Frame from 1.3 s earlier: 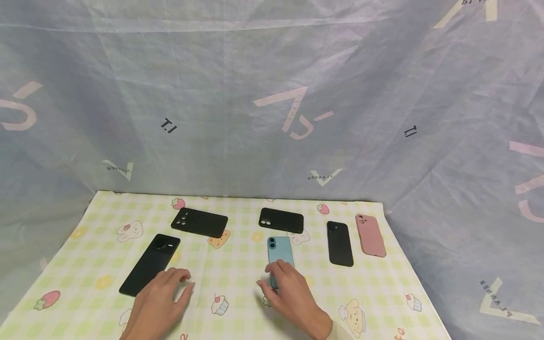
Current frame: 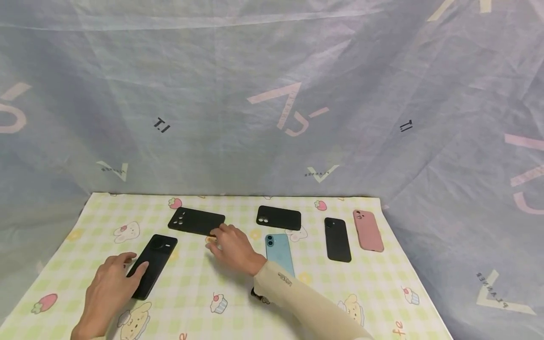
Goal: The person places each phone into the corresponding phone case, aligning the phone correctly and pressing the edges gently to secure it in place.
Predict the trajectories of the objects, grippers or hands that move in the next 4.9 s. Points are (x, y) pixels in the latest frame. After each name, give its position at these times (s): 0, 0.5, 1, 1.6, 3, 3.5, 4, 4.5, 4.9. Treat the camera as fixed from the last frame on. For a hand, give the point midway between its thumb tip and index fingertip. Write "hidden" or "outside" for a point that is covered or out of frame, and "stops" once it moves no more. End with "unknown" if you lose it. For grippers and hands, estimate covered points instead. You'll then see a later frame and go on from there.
dark phone with round camera module: (151, 265) (151, 265) (152, 265) (151, 265) (147, 265) (145, 269) (141, 275) (141, 279) (142, 282)
black phone case with four camera holes: (196, 221) (194, 221) (195, 220) (195, 220) (197, 222) (199, 226) (204, 233) (206, 243) (207, 248)
left hand: (138, 260) (141, 260) (144, 265) (144, 266) (146, 263) (143, 265) (133, 270) (132, 274) (134, 277)
right hand: (209, 240) (207, 224) (207, 221) (207, 222) (205, 226) (208, 231) (214, 234) (214, 242) (217, 246)

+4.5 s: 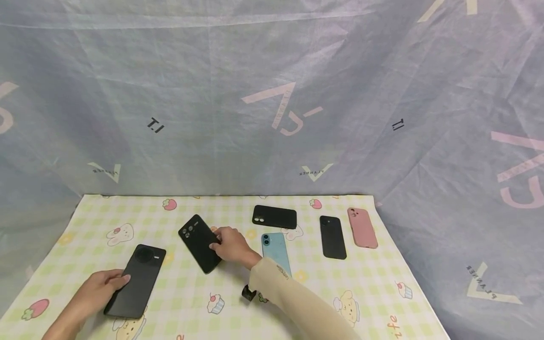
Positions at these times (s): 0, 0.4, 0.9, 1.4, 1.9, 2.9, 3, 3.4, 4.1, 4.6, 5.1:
dark phone with round camera module: (136, 281) (137, 284) (145, 280) (153, 274) (154, 272) (154, 276) (154, 275) (154, 274) (155, 277) (156, 272) hidden
black phone case with four camera holes: (201, 244) (203, 249) (203, 255) (197, 254) (181, 261) (175, 265) stops
left hand: (127, 277) (129, 280) (138, 274) (147, 273) (152, 267) (158, 265) (158, 264) (157, 264) (158, 260) (166, 265) (166, 267)
right hand: (210, 242) (213, 246) (213, 253) (207, 253) (191, 263) (184, 269) stops

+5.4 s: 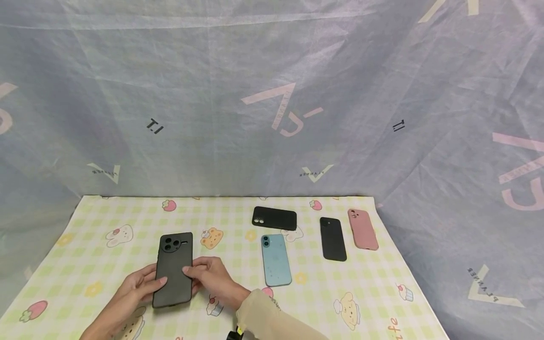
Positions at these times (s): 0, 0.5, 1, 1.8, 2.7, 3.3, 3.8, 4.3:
black phone case with four camera holes: (173, 269) (174, 271) (175, 273) (169, 298) (166, 284) (164, 271) (164, 273) (163, 280)
left hand: (167, 269) (168, 268) (166, 269) (154, 265) (138, 262) (128, 263) (130, 267) (130, 269)
right hand: (182, 269) (183, 271) (183, 273) (178, 293) (180, 278) (183, 267) stops

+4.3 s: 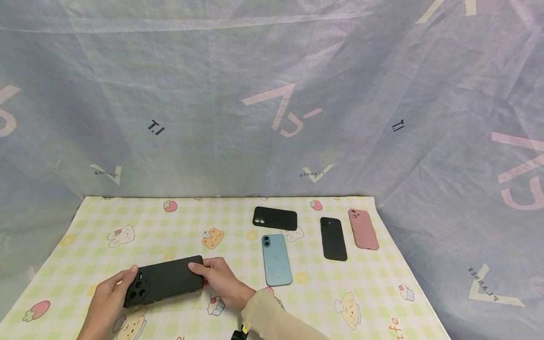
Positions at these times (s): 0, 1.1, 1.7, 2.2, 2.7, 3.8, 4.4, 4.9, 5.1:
black phone case with four camera holes: (164, 280) (166, 281) (166, 281) (167, 283) (170, 276) (173, 270) (172, 267) stops
left hand: (132, 269) (136, 268) (141, 271) (143, 271) (142, 265) (145, 271) (143, 269) stops
right hand: (186, 268) (188, 269) (189, 269) (193, 267) (197, 263) (199, 259) (191, 262) (189, 269) (188, 269)

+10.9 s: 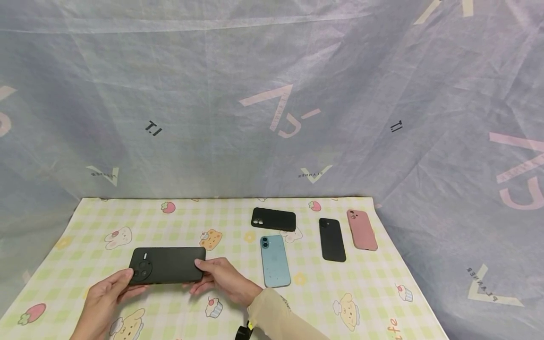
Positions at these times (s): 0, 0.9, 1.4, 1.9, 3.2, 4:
right hand: (188, 268) (187, 273) (187, 273) (187, 274) (185, 280) (186, 280)

